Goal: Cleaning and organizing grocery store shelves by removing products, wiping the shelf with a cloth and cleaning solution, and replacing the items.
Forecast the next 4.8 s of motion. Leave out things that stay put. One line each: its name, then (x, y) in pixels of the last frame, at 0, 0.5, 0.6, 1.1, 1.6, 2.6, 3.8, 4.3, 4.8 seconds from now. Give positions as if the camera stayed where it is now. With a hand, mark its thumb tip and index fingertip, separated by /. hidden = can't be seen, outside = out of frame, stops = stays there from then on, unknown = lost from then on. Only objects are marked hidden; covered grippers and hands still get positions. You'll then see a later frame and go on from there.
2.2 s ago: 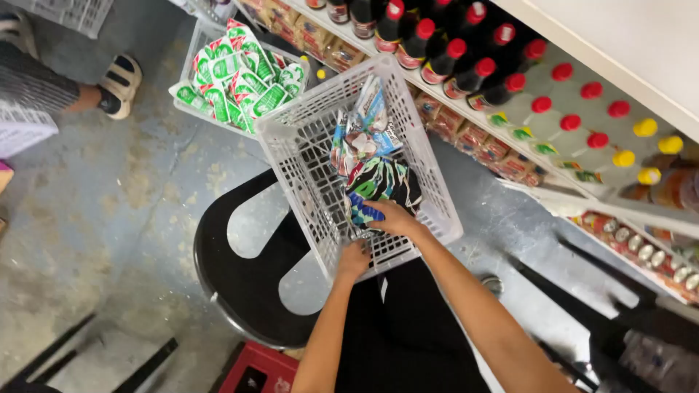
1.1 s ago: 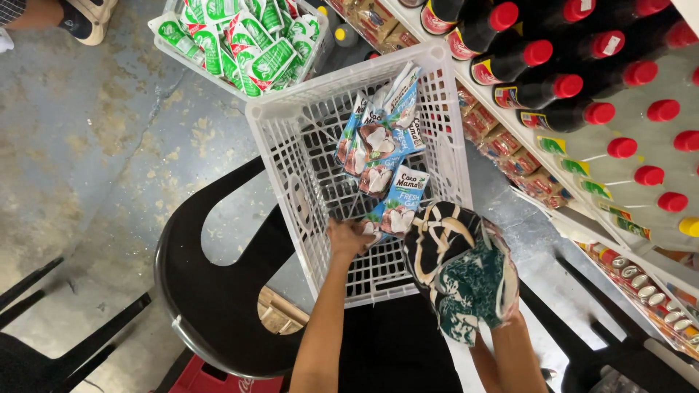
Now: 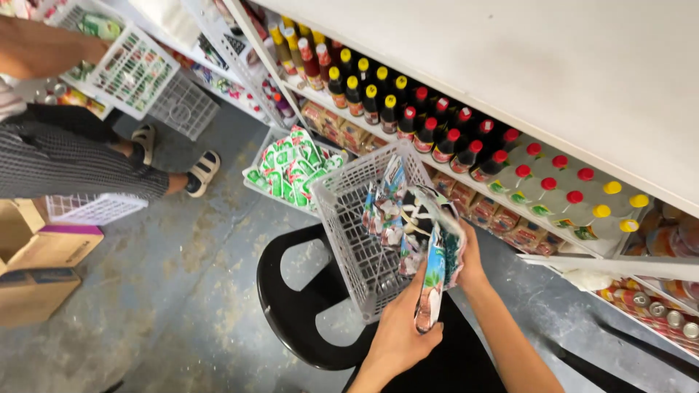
multicolored patterned cloth: (426, 224) (456, 215) (449, 241) (399, 279) (398, 221) (419, 276) hidden (387, 262) (387, 262)
blue Coco Mama pouch: (434, 275) (440, 266) (428, 271) (399, 210) (418, 314) (381, 239) (430, 260) (682, 238) hidden
left hand: (440, 324)/(421, 255) (464, 319)/(449, 265) (446, 303)/(425, 260) (410, 279)/(416, 252) (383, 281)/(408, 270) (350, 236)/(400, 202) (441, 281)/(392, 236) (595, 293)/(606, 266) unknown
right hand: (460, 224)/(449, 215) (471, 233)/(462, 218) (473, 243)/(463, 222) (415, 342)/(411, 285) (418, 266)/(417, 213) (434, 299)/(436, 272) (439, 266)/(432, 252) outside unknown

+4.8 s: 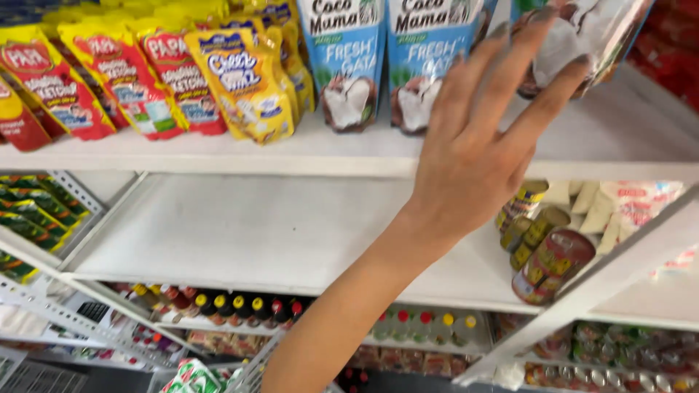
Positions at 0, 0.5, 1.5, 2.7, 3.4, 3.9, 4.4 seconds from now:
blue Coco Mama pouch: (579, 33) outside outside (479, 34) hidden hidden hidden
left hand: (510, 124)/(567, 79) (521, 50)/(527, 27) (477, 76)/(482, 23) (489, 183)/(529, 200) (276, 361)/(277, 350) outside outside

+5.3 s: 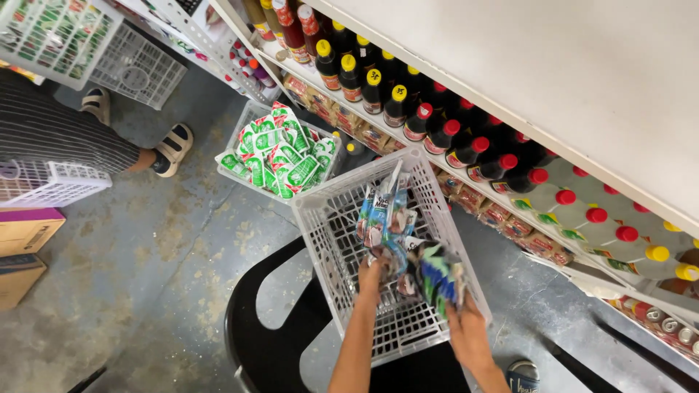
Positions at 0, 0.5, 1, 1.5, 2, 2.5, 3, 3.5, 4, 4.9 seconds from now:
multicolored patterned cloth: (439, 278) (435, 320) (435, 336) outside outside outside outside outside outside hidden
blue Coco Mama pouch: (391, 258) (399, 342) (465, 385) (489, 379) outside outside outside outside outside hidden
left hand: (387, 259)/(371, 258) (399, 322)/(396, 285) outside outside/(414, 385) outside/(425, 368) outside/(411, 373) outside outside/(597, 389) outside unknown
right hand: (448, 304)/(455, 298) (407, 374)/(398, 325) (492, 297)/(481, 264) (518, 334)/(509, 302) outside/(499, 370) outside/(553, 342) outside outside outside unknown

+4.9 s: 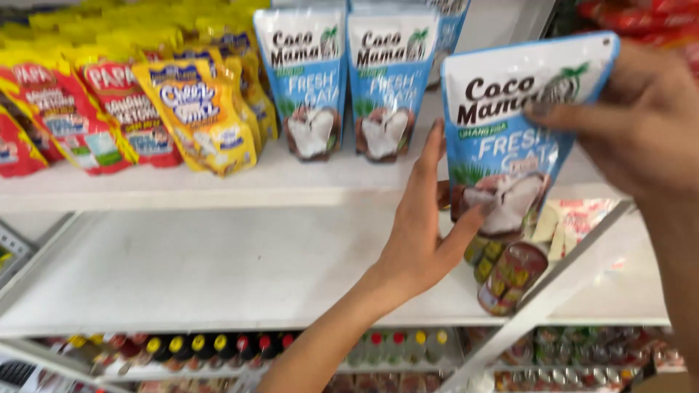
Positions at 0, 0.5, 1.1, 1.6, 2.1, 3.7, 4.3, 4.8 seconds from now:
blue Coco Mama pouch: (516, 136) (449, 34) (418, 58) (418, 53) (421, 45) (398, 80) hidden hidden
left hand: (479, 210)/(429, 128) (468, 104)/(475, 65) (449, 132)/(430, 107) (462, 115)/(422, 89) (462, 114)/(416, 88) (465, 151)/(471, 121) (285, 384)/(288, 372) outside
right hand: (538, 119)/(529, 88) (453, 11)/outside (430, 31)/(428, 11) (432, 32)/(427, 5) (441, 2)/outside unknown

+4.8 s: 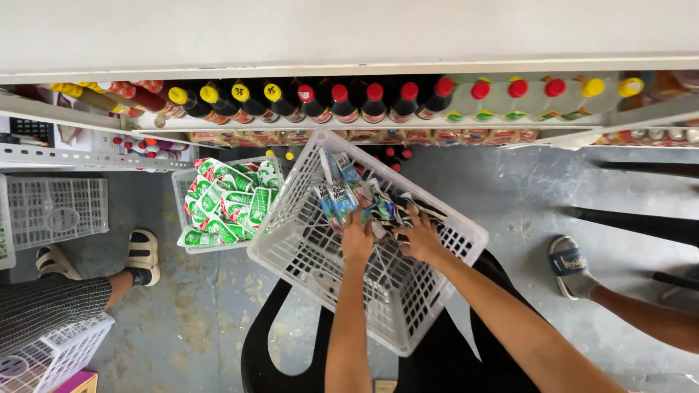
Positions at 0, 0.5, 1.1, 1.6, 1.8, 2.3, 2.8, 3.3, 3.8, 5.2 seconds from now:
multicolored patterned cloth: (406, 216) (396, 226) outside outside outside outside (624, 163) outside outside outside
blue Coco Mama pouch: (360, 200) (367, 197) (411, 238) (567, 141) outside outside outside outside (642, 129) (665, 229)
left hand: (367, 221)/(361, 206) (372, 209)/(365, 203) (431, 300)/(400, 240) (537, 262)/(530, 200) (596, 256)/(577, 198) outside outside outside (620, 220)/(588, 159) outside/(671, 190)
right hand: (402, 247)/(393, 232) (414, 241)/(419, 217) outside/(668, 280) outside outside outside outside outside/(681, 190) outside (600, 322)/(583, 195)

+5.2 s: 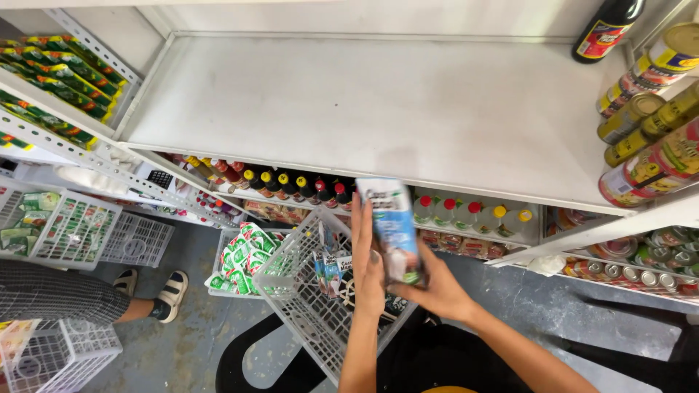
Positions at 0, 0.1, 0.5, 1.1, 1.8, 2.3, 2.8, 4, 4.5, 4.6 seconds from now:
blue Coco Mama pouch: (393, 231) (409, 224) (503, 168) (569, 170) outside outside outside outside outside outside
left hand: (376, 249)/(362, 202) (383, 251)/(370, 201) (483, 251)/(464, 234) (498, 248)/(500, 234) outside outside outside outside outside outside
right hand: (399, 292)/(403, 237) (414, 281)/(417, 236) (538, 196)/(481, 181) (604, 174)/(551, 172) unknown

